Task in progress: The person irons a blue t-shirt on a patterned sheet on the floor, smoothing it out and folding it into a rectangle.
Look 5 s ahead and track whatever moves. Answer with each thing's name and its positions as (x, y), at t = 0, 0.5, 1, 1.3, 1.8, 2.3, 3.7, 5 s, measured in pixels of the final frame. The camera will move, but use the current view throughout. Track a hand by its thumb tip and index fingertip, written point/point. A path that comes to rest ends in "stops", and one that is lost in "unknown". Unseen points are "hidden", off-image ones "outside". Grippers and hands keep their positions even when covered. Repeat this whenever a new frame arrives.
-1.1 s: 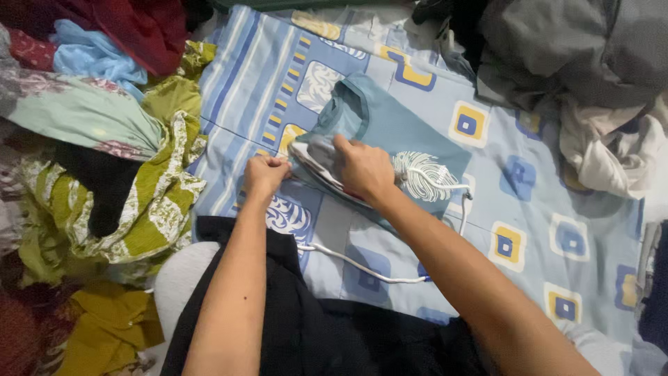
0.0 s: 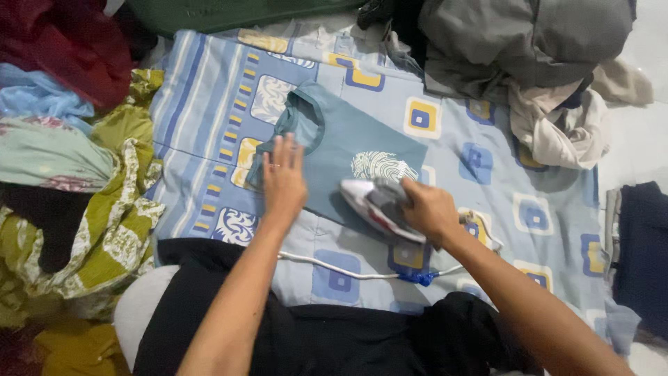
grey and white clothes iron: (384, 208) (393, 160) (381, 129) (367, 114) (358, 97) (446, 170) (500, 152) (500, 152)
blue t-shirt with fingerprint print: (336, 157) (336, 157) (336, 157) (336, 157) (336, 157) (336, 157) (336, 157) outside
left hand: (296, 172)/(292, 146) (307, 148)/(296, 133) (310, 109)/(291, 85) (308, 116)/(289, 93) (305, 111)/(298, 95) (369, 178)/(363, 153) (333, 194)/(327, 197) outside
right hand: (403, 203)/(407, 192) (408, 152)/(411, 137) (397, 129)/(394, 118) (382, 112)/(381, 101) (370, 82)/(364, 70) (463, 157)/(465, 149) (401, 195)/(403, 203) outside

